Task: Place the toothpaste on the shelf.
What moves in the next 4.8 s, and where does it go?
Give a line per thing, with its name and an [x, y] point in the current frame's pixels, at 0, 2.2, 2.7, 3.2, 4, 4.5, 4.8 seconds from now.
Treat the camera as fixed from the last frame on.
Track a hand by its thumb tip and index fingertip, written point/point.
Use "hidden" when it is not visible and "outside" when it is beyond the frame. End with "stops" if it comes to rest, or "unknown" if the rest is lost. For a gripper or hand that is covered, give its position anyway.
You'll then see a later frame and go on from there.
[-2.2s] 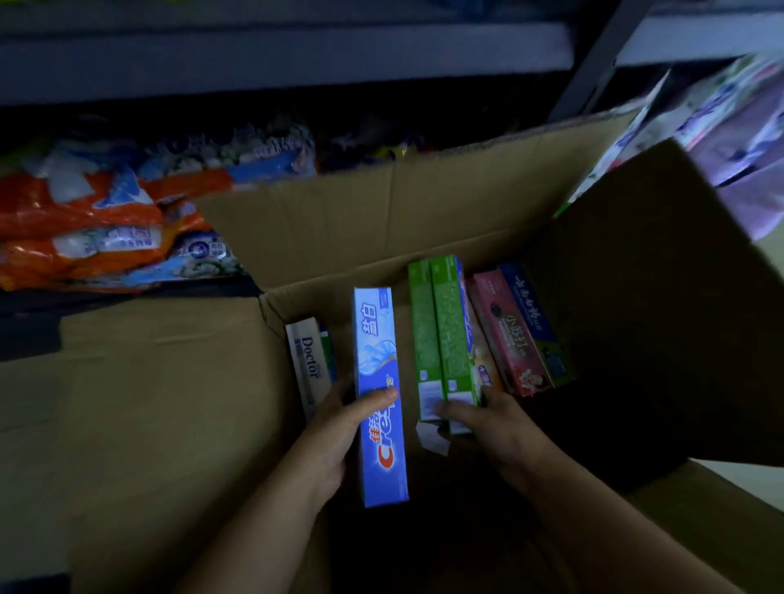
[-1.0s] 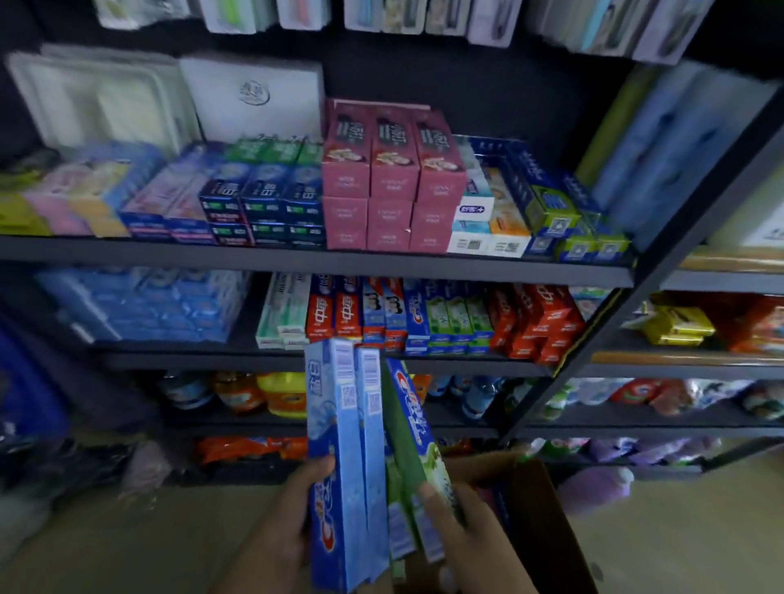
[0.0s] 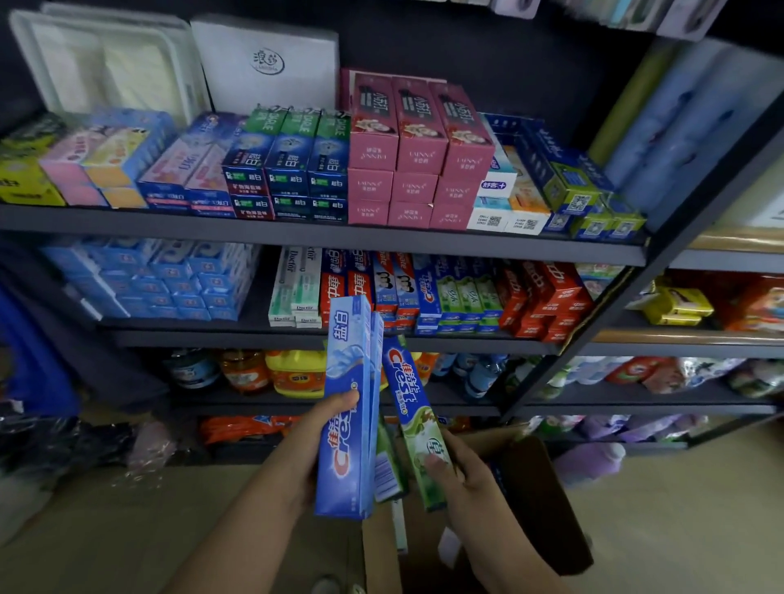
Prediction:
blue Crest toothpaste box: [345, 407] [323, 397] [323, 388] [324, 380] [398, 361] [354, 374] [335, 377]
blue Crest toothpaste box: [374, 416] [343, 374] [343, 371] [343, 369] [410, 357] [367, 367] [348, 373]
green and blue Crest toothpaste box: [414, 423] [450, 302] [455, 292] stops
green and blue Crest toothpaste box: [386, 463] [335, 435] [338, 427] [340, 419] [428, 364] [487, 299] [495, 294]
left hand: [373, 442]/[367, 418] [364, 418]/[341, 398] unknown
right hand: [421, 447]/[429, 423] [450, 322]/[456, 331] [451, 303]/[455, 315] [450, 305]/[446, 325] [434, 420]/[430, 415] [488, 330]/[482, 327] [488, 314]/[502, 310]

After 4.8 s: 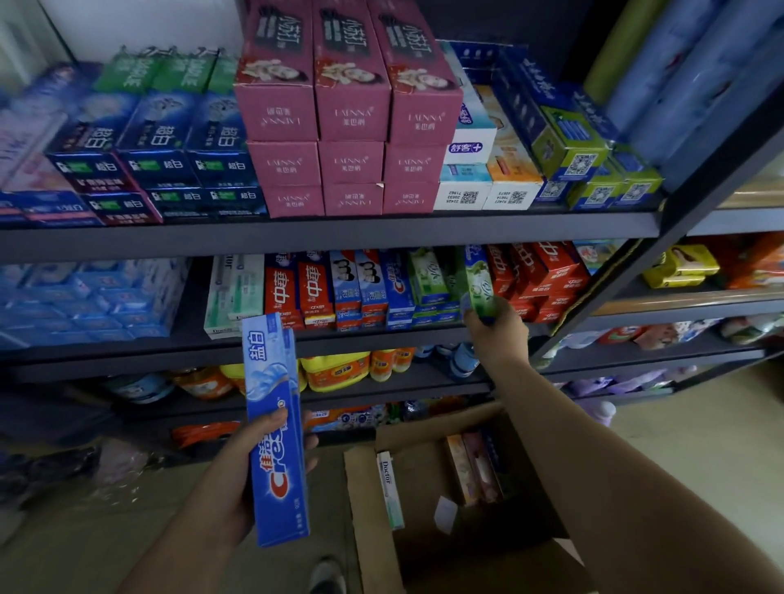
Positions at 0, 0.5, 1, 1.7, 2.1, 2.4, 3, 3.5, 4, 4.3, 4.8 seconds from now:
blue Crest toothpaste box: [273, 429] [286, 425] [338, 395] [370, 382] [369, 379] [396, 298] [402, 274] [400, 290] stops
blue Crest toothpaste box: [296, 410] [307, 402] [317, 434] [334, 414] [328, 417] [305, 433] [274, 449] [297, 421] [370, 353] [398, 282] [406, 271]
green and blue Crest toothpaste box: [477, 279] [459, 275] stops
left hand: [288, 418]/[305, 406] [318, 422]/[316, 406] [341, 375]/[346, 385] [350, 404]/[345, 387] [339, 409]/[336, 392] [316, 427]/[310, 407] [284, 443]/[283, 419] [299, 415]/[303, 397] [356, 360]/[356, 350] [323, 394]/[322, 378] [289, 438]/[298, 426]
right hand: [469, 305]/[486, 295] [448, 291]/[478, 272] [322, 470]/[342, 450] [365, 457]/[369, 444] [378, 450]/[378, 434] [392, 341]/[395, 340] [404, 296]/[403, 305] [369, 342]/[371, 358] [373, 414]/[367, 419] [398, 299]/[393, 321] [418, 284]/[420, 294]

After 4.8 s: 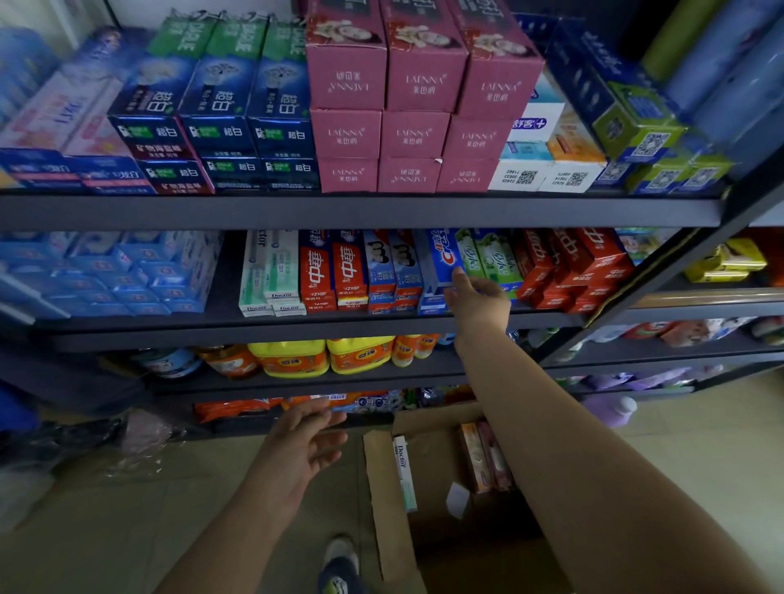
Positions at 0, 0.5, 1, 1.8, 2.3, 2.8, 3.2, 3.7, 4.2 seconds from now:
white Doctor toothpaste box: [404, 473] [404, 473] [404, 473] [404, 475] [407, 471] [427, 484] [396, 483] [382, 500] [379, 498]
green and blue Darlie toothpaste box: hidden hidden hidden [419, 499] [419, 499] [419, 499] [419, 499] [406, 483] [415, 485]
left hand: [326, 417]/[335, 405] [321, 442]/[331, 434] [401, 488]/[408, 487] [395, 473]/[398, 468] [394, 477]/[398, 472] [424, 481]/[417, 473] [396, 485]/[393, 474] [381, 501]/[376, 491] [379, 500]/[378, 491]
right hand: [457, 269]/[458, 279] [468, 276]/[464, 286] [517, 492]/[518, 491] [406, 487]/[413, 481] [407, 490]/[412, 486] [426, 512]/[422, 496] [425, 490]/[420, 492] [402, 490]/[413, 482] [418, 497]/[416, 496]

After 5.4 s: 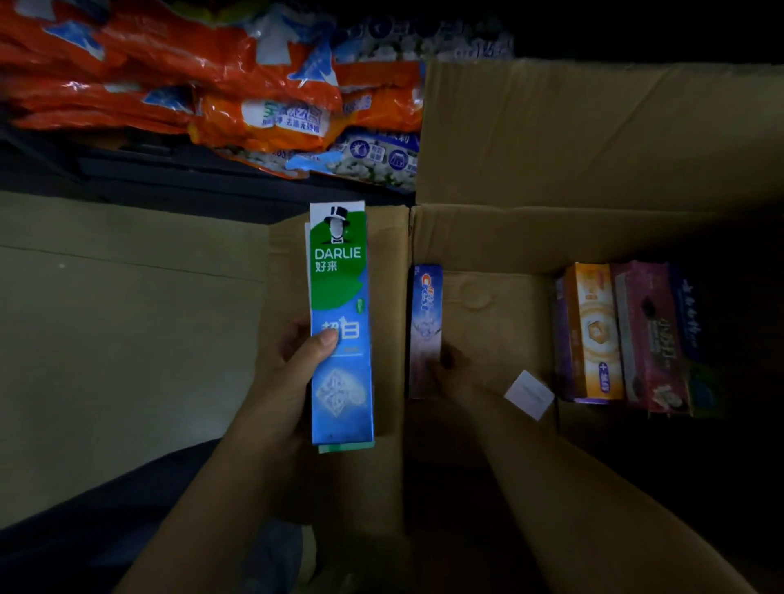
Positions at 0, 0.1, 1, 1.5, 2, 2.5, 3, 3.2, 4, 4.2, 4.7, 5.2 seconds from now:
white Doctor toothpaste box: [310, 349] [310, 344] [329, 333] hidden hidden hidden hidden hidden hidden hidden hidden hidden
green and blue Darlie toothpaste box: [339, 323] [339, 322] [369, 325] hidden hidden hidden hidden hidden hidden hidden hidden hidden
pink and blue Crest toothpaste box: [425, 331] [423, 330] [436, 337] [702, 180] hidden hidden hidden hidden hidden hidden hidden hidden
left hand: [352, 336]/[349, 327] [342, 338]/[349, 325] [379, 338]/[351, 314] [345, 36]/[305, 141] unknown
right hand: [422, 355]/[435, 344] [417, 360]/[427, 352] [430, 366]/[423, 359] [736, 351]/[597, 293] unknown

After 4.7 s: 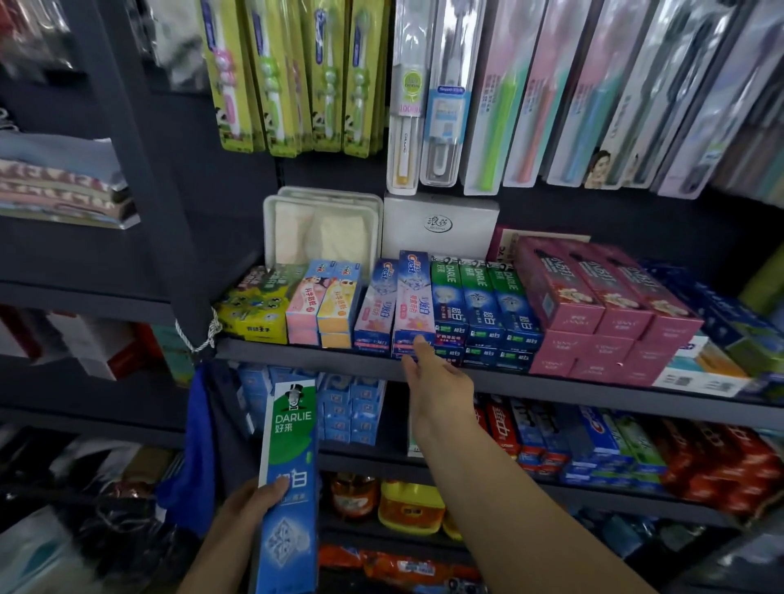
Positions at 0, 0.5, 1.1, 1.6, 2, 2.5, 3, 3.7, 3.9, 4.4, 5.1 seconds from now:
white Doctor toothpaste box: [263, 484] [299, 496] [355, 471] [366, 475] [368, 483] [414, 503] [434, 512] [424, 424] [422, 417] [424, 410] [424, 410]
green and blue Darlie toothpaste box: [289, 486] [333, 474] [501, 356] [522, 300] [518, 291] [520, 288] [520, 288] [520, 288] [520, 288] [520, 288] hidden
left hand: [288, 481]/[303, 492] [328, 474]/[321, 468] [359, 443]/[365, 437] [376, 448]/[379, 443] [380, 455]/[385, 457] [414, 473]/[414, 484] [430, 503]/[428, 498] outside outside outside/[332, 587] outside
right hand: [409, 340]/[414, 357] [348, 463]/[354, 480] [501, 404]/[490, 413] [531, 320]/[527, 333] [536, 319]/[533, 319] [432, 574]/[431, 576] [439, 589]/[429, 587] [426, 454]/[422, 465] [425, 442]/[422, 448] [432, 449]/[427, 451] outside

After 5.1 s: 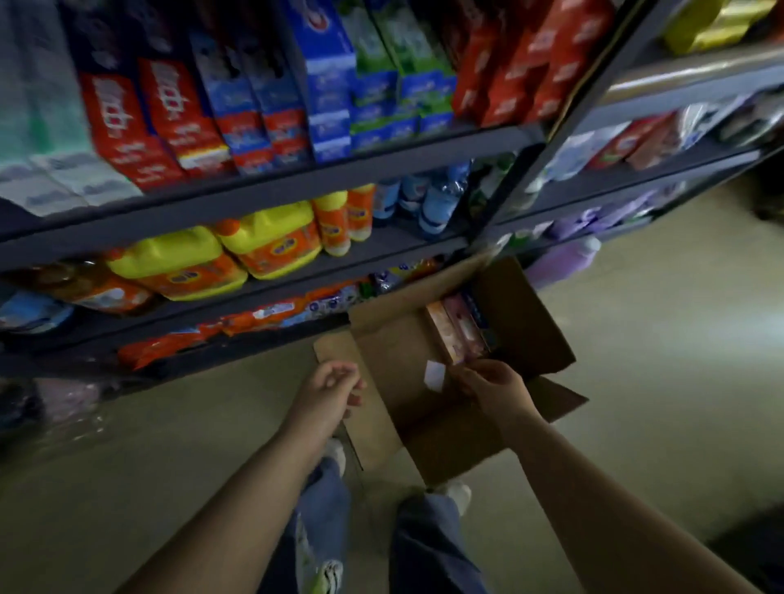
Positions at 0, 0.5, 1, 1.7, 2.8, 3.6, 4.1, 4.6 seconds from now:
orange and white toothpaste box: [446, 333] [446, 333] [446, 333] [446, 333] [419, 362] [416, 371] [418, 367] [438, 347]
purple and white toothpaste box: hidden hidden [435, 335] [435, 340] [408, 370] [406, 381] [404, 370] [404, 352]
left hand: [354, 370]/[360, 369] [416, 368]/[420, 365] [414, 359]/[418, 357] [416, 358]/[419, 356] [422, 362]/[415, 355] [419, 369]/[414, 365] [421, 365]/[411, 359] [412, 354]/[401, 345]
right hand: [457, 370]/[459, 370] [455, 369]/[464, 369] [448, 349]/[442, 357] [448, 347]/[446, 349] [434, 381]/[427, 377] [468, 353]/[487, 341] [424, 367]/[420, 361] [438, 360]/[440, 352]

